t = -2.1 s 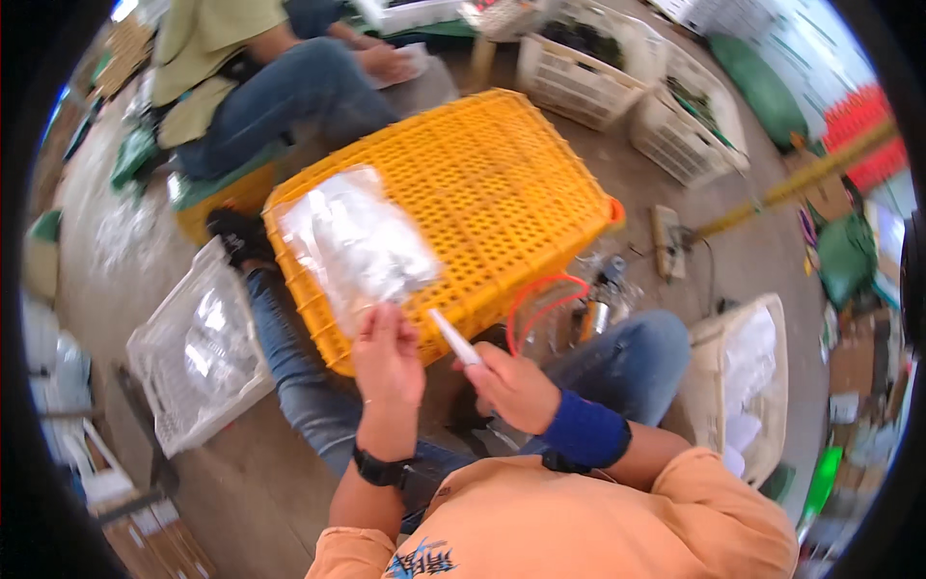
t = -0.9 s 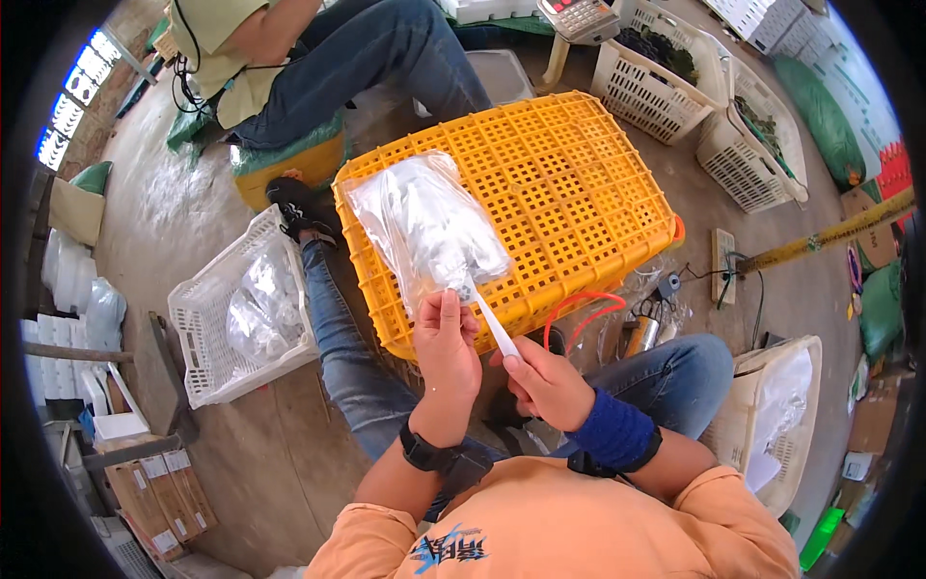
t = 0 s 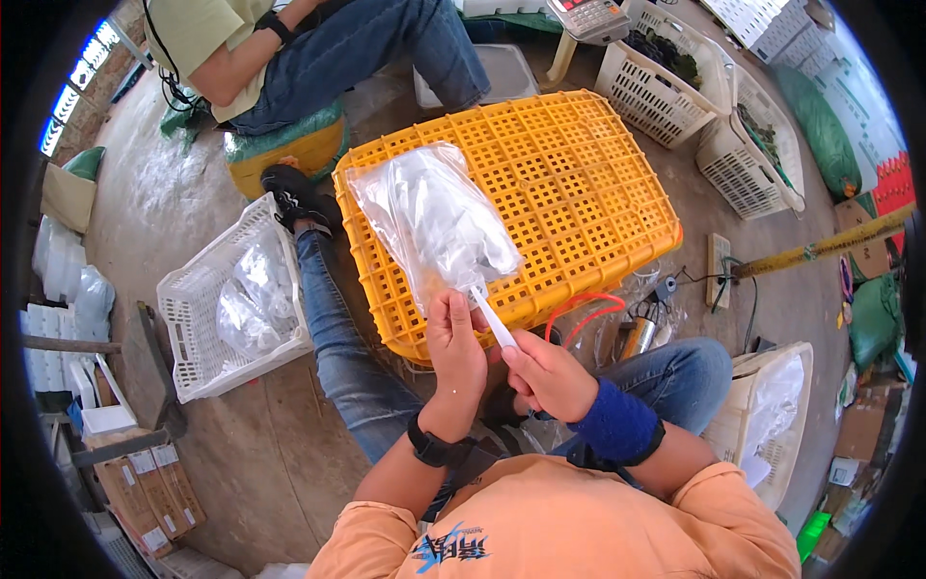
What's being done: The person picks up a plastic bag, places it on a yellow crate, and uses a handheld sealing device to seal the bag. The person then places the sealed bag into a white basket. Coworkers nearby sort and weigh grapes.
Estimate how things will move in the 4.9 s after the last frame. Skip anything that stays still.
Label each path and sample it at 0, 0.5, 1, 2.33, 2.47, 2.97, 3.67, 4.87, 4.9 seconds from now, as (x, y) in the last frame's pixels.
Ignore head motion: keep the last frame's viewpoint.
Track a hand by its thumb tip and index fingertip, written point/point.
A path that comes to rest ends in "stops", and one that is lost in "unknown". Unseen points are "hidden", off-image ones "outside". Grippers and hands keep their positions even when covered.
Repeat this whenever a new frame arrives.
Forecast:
white air nozzle with red hose: (496, 323) (500, 325) (495, 318) (495, 309) (491, 309) (485, 299) (495, 311) (438, 321) (440, 320)
left hand: (453, 295)/(467, 303) (450, 294)/(467, 305) (459, 303)/(475, 290) (472, 296)/(485, 310) (472, 300)/(483, 315) (470, 303)/(484, 314) (469, 271)/(493, 270) (424, 290)/(441, 299) (423, 291)/(441, 300)
right hand: (506, 353)/(501, 364) (512, 353)/(500, 362) (503, 340)/(489, 353) (504, 332)/(492, 349) (500, 331)/(488, 348) (492, 322)/(480, 335) (504, 334)/(500, 350) (662, 290)/(666, 283) (661, 291)/(665, 284)

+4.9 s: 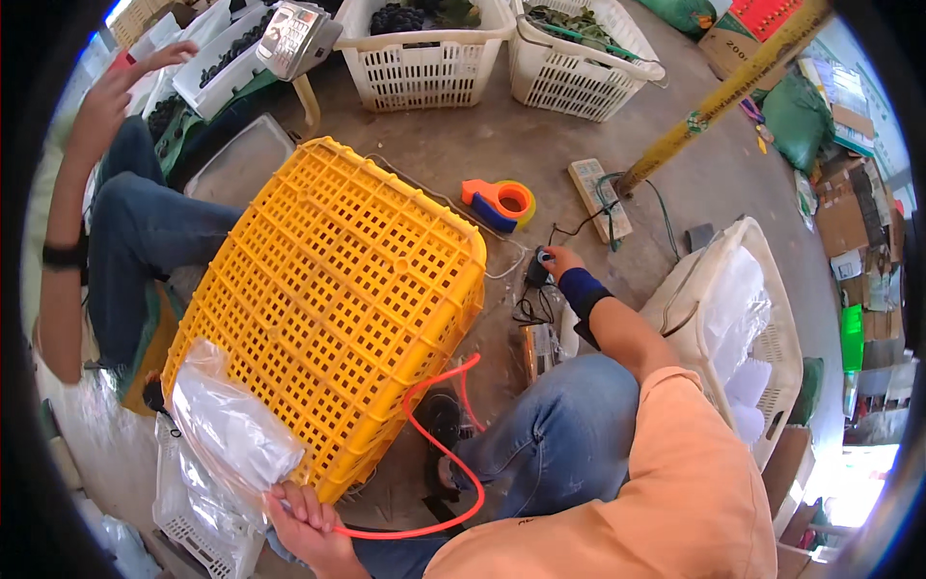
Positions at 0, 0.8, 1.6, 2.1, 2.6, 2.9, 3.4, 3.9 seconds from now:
clear inflatable plastic bag with white contents: (231, 427) (230, 421) (227, 441) (227, 446) (228, 444) (226, 447) (236, 428) (224, 438)
white air nozzle with red hose: (288, 504) (288, 498) (304, 494) (309, 490) (312, 497) (307, 504) (305, 513) (312, 516)
left hand: (260, 489)/(277, 488) (259, 486)/(276, 484) (277, 476)/(293, 479) (284, 474)/(300, 479) (285, 482)/(304, 485) (284, 487)/(301, 492) (280, 494)/(298, 500) (286, 496)/(304, 504)
right hand: (543, 261)/(545, 250) (541, 261)/(547, 255) (555, 227)/(548, 223) (373, 488)/(377, 477) (378, 503)/(383, 502) (426, 406)/(417, 408) (225, 326)/(235, 334) (257, 236)/(254, 230)

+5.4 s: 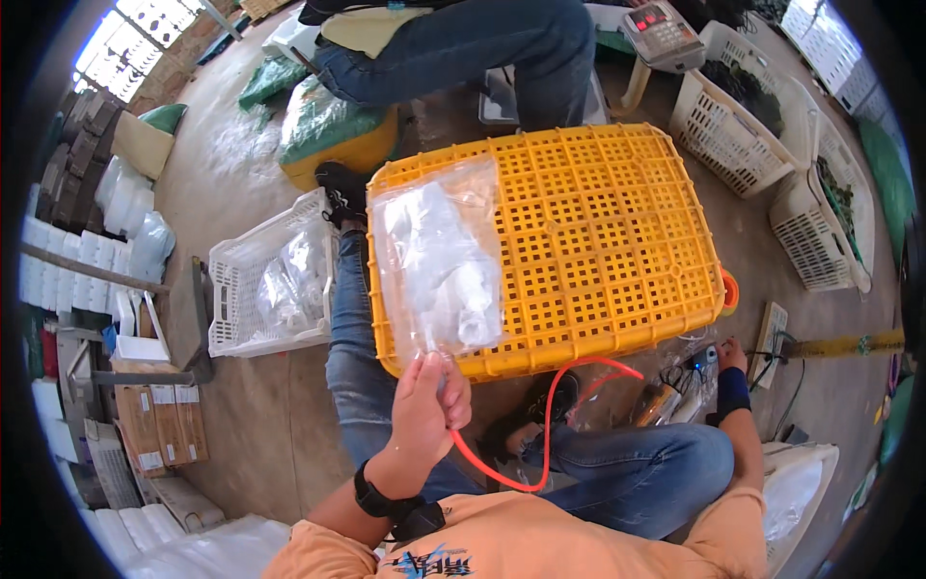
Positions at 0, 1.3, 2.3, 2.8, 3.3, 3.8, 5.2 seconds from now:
clear inflatable plastic bag with white contents: (440, 263) (452, 260) (440, 261) (460, 258) (451, 260) (443, 261) (435, 284)
white air nozzle with red hose: (441, 384) (489, 379) (463, 370) (464, 379) (442, 376) (466, 374) (443, 393)
left hand: (435, 351)/(447, 367) (476, 351)/(484, 374) (456, 345)/(465, 361) (460, 352)/(470, 367) (434, 348)/(446, 365) (457, 345)/(468, 359) (437, 365)/(449, 382)
right hand: (718, 346)/(726, 343) (491, 422)/(498, 425) (514, 329)/(523, 295) (462, 191)/(508, 172) (467, 202)/(497, 176) (532, 282)/(541, 258) (492, 317)/(472, 308)

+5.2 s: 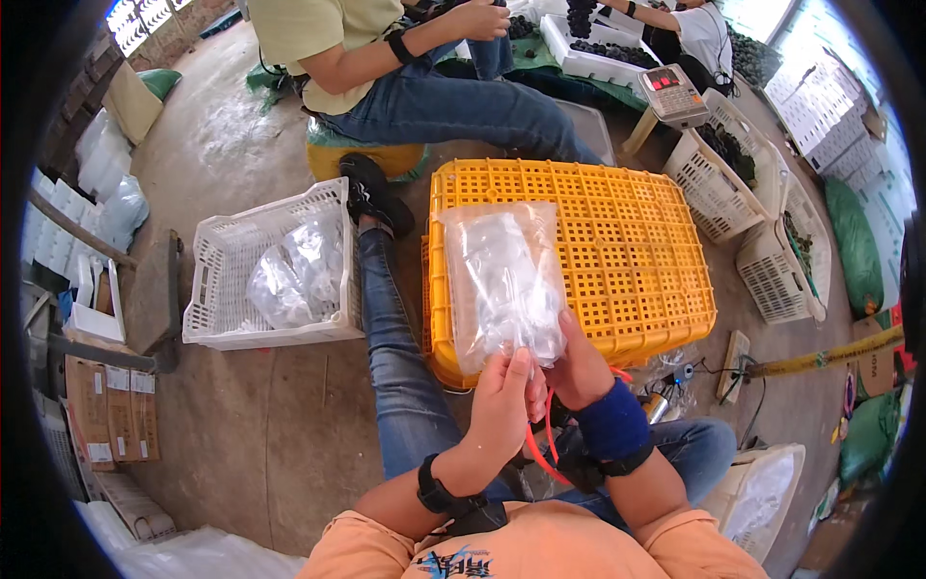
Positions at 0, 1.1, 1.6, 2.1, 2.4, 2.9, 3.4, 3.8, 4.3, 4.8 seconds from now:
clear inflatable plastic bag with white contents: (502, 282) (511, 290) (509, 289) (510, 289) (509, 289) (512, 290) (503, 288) (503, 289) (498, 296) (503, 326)
white air nozzle with red hose: (528, 379) (536, 403) (532, 402) (533, 399) (534, 400) (522, 414) (429, 296) (442, 298) hidden hidden
left hand: (525, 351)/(533, 369) (530, 359)/(542, 376) (527, 354)/(537, 368) (529, 356)/(540, 373) (528, 357)/(541, 377) (517, 394)/(531, 420) (455, 285)/(453, 275) (483, 294)/(469, 270) (480, 322)/(457, 278) (497, 372)/(457, 301)
right hand: (566, 312)/(534, 307) (537, 438)/(535, 460) (535, 441)/(530, 462) (531, 432)/(520, 446) (531, 433)/(520, 447) (604, 318)/(598, 301) (532, 258)/(560, 237) (540, 262)/(553, 241) (548, 253)/(533, 236) (557, 261)/(534, 252)

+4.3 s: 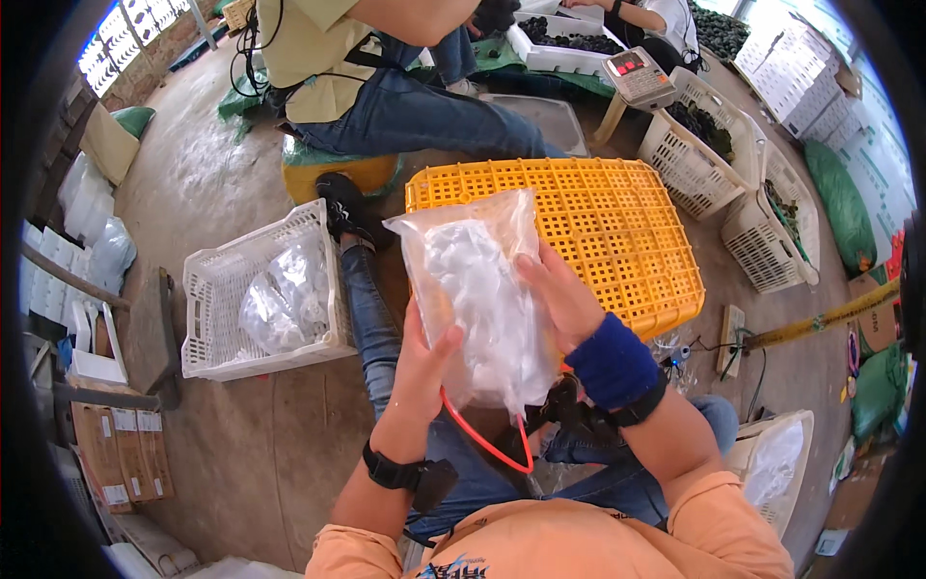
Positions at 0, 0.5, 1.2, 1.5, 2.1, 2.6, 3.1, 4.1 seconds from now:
clear inflatable plastic bag with white contents: (477, 301) (484, 331) (489, 339) (494, 338) (501, 271) (510, 271) stops
white air nozzle with red hose: hidden hidden hidden hidden (441, 332) (520, 391) (571, 389) (557, 364)
left hand: (460, 330)/(436, 288) (482, 376)/(438, 311) (478, 376)/(447, 321) (478, 369)/(451, 318) (461, 325)/(458, 309) (505, 368)/(526, 368) (531, 343)/(533, 325) (537, 343)/(538, 335)
right hand: (521, 254)/(506, 238) (530, 261)/(509, 254) (530, 343)/(533, 299) (541, 355)/(537, 304) (538, 270)/(531, 250) (536, 434)/(530, 430) (587, 428)/(582, 438) (568, 399)/(562, 410)

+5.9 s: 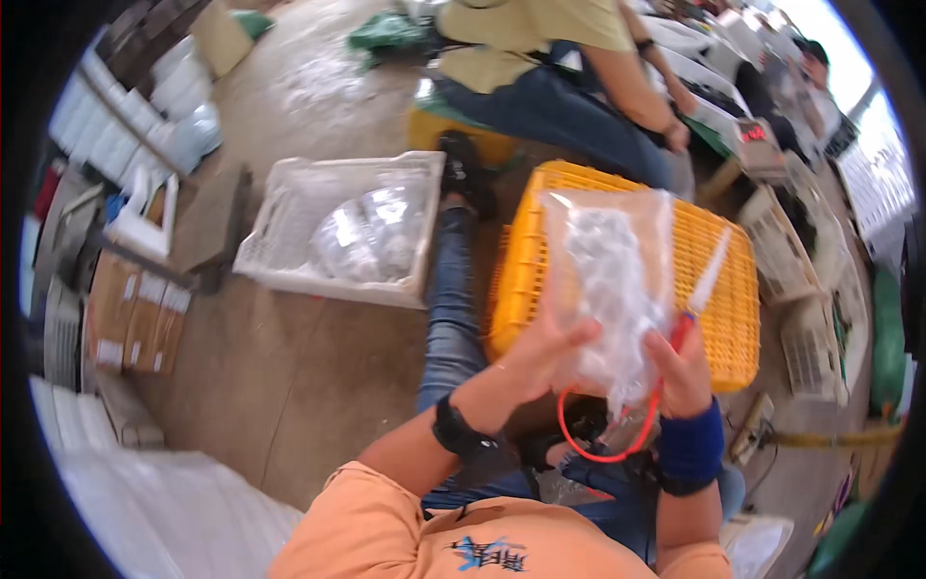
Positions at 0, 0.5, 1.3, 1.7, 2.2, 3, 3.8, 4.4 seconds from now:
clear inflatable plastic bag with white contents: (609, 289) (358, 247) (347, 205) stops
white air nozzle with red hose: (708, 278) (642, 307) (618, 367) (667, 376) (626, 383) (671, 391) (641, 378) (655, 381)
left hand: (595, 322)/(574, 267) (336, 270)/(365, 254) (334, 204)/(325, 203) (429, 273)/(441, 266) (661, 386)/(663, 418) (578, 308)/(566, 270) (588, 311)/(583, 275) (588, 309)/(579, 273)
right hand: (647, 332)/(653, 293) (610, 339)/(592, 350) (599, 393)/(581, 412) (645, 410)/(626, 414) (614, 430)/(604, 407) (659, 417)/(640, 420) (634, 404)/(609, 411) (645, 407)/(621, 413)

